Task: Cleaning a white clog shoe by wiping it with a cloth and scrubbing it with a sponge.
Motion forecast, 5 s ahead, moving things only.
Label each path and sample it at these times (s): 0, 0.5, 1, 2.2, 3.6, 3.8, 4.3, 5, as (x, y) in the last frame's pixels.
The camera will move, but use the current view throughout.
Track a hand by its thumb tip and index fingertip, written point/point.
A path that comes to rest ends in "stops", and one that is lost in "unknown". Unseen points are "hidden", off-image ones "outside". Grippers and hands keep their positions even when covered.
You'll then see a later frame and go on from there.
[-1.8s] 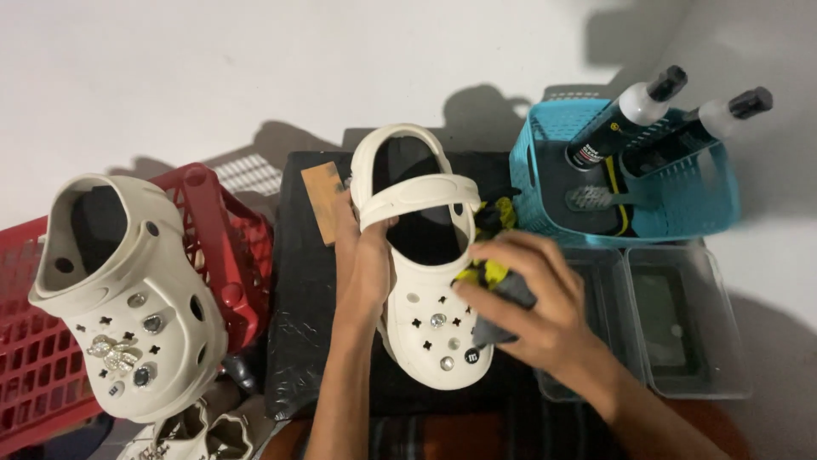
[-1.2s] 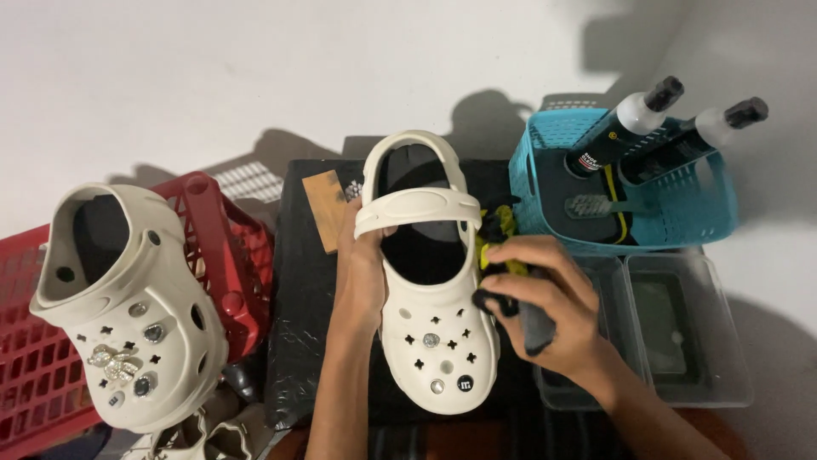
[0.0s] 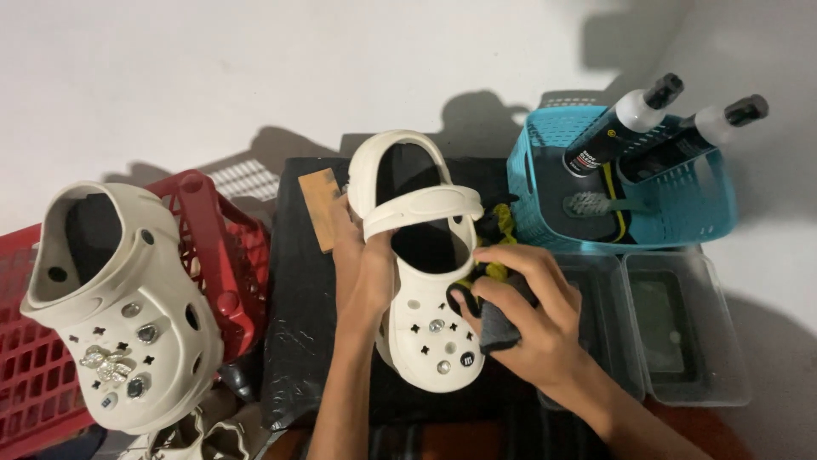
white clog with round black charm: (423, 263) (408, 259) (427, 273) (421, 270) (444, 264) (472, 266) (462, 265) (443, 267)
gray and yellow microfiber cloth: (490, 307) (511, 287) (516, 268) (514, 277) (602, 264) (584, 261) (585, 245) (527, 274)
left hand: (387, 208)/(368, 190) (364, 215)/(374, 212) (387, 217)/(402, 215) (371, 220)/(355, 241) (405, 215)/(396, 194) (429, 210)/(422, 197) (429, 226)/(410, 192) (396, 221)/(384, 205)
right hand: (455, 295)/(473, 289) (469, 269)/(479, 278) (538, 253)/(516, 219) (482, 276)/(493, 247) (625, 292)/(646, 235) (596, 244)/(590, 229) (589, 243)/(590, 221) (556, 254)/(550, 240)

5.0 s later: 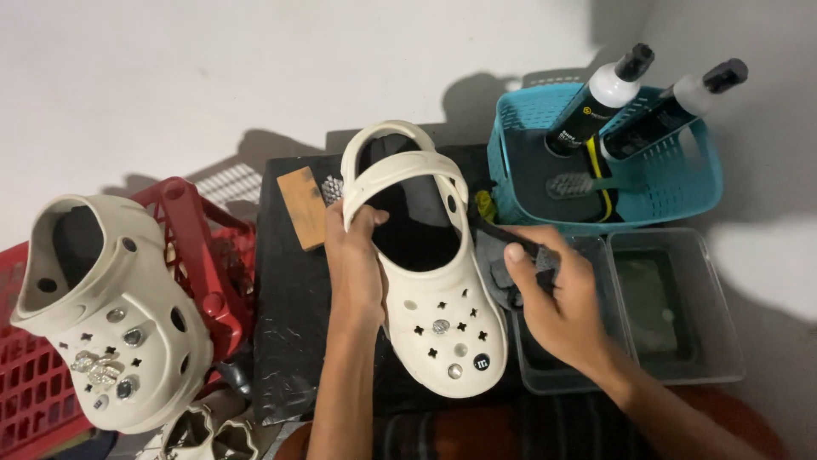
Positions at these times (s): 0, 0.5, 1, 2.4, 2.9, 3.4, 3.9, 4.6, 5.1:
white clog with round black charm: (426, 262) (403, 262) (388, 268) (411, 257) stops
gray and yellow microfiber cloth: (508, 264) (526, 267) (444, 298) (418, 333) (428, 318) (436, 312) (427, 305) stops
left hand: (376, 219)/(366, 203) (355, 199)/(359, 193) (347, 208)/(350, 205) (387, 200)/(379, 184) (396, 201)/(387, 188) (391, 200)/(379, 192) (383, 206)/(389, 202) (384, 212)/(371, 212) (385, 210)/(367, 212)
right hand: (535, 244)/(529, 229) (540, 233)/(524, 232) (428, 349)/(436, 331) (413, 360)/(391, 339) (421, 335)/(405, 312) (438, 332)/(428, 300) (456, 317)/(416, 294) (423, 312)/(406, 298) (419, 316)/(408, 301)

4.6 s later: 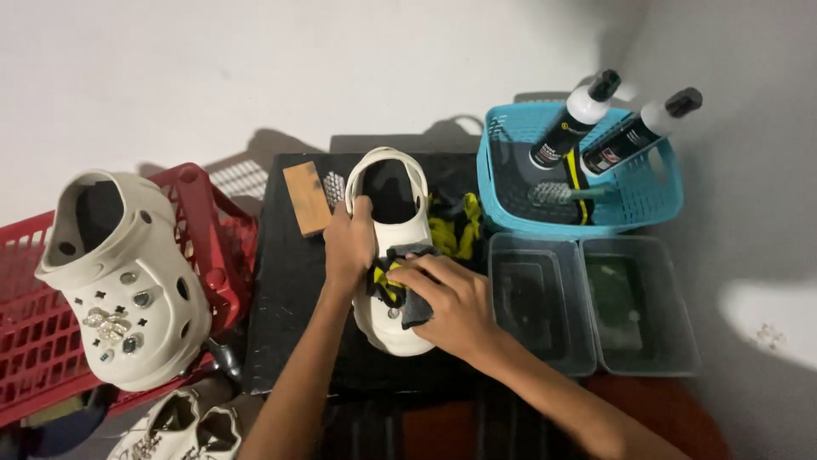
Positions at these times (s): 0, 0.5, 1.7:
gray and yellow microfiber cloth: (402, 284) (402, 285) (445, 227)
left hand: (370, 201)/(360, 205) (371, 199)/(356, 204) (379, 193)/(350, 177)
right hand: (401, 291)/(385, 276) (396, 294)/(386, 277) (449, 233)/(439, 211)

